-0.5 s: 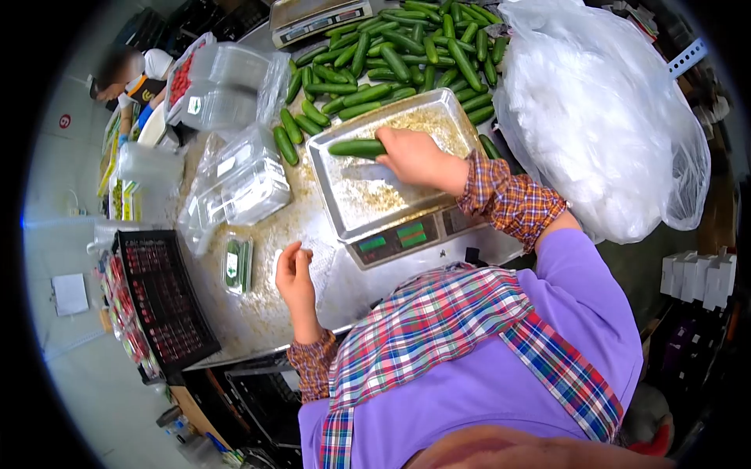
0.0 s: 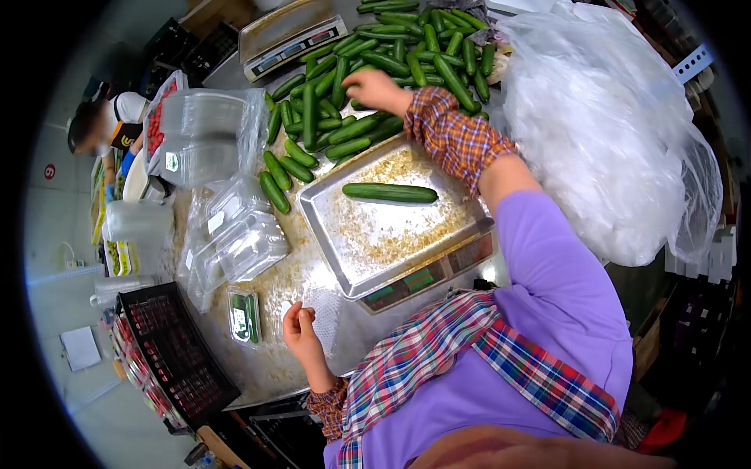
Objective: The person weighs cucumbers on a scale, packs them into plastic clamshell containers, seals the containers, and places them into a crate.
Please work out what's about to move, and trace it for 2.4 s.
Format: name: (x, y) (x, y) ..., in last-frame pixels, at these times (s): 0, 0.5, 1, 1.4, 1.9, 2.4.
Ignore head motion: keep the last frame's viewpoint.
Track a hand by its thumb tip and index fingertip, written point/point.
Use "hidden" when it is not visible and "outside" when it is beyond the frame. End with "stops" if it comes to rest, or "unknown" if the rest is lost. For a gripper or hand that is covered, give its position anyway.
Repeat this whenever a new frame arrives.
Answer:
green cucumber: hidden (370, 96) (321, 99) stops
left hand: (303, 310)/(301, 304) (322, 298)/(321, 293) (313, 308)/(312, 302) (322, 310)/(320, 304) (319, 320)/(319, 314) (336, 320)/(336, 315)
right hand: (351, 93)/(347, 77) (375, 90)/(379, 78) (380, 85)/(369, 81) (359, 87)/(365, 81) (359, 83)/(360, 77) (363, 92)/(366, 88)

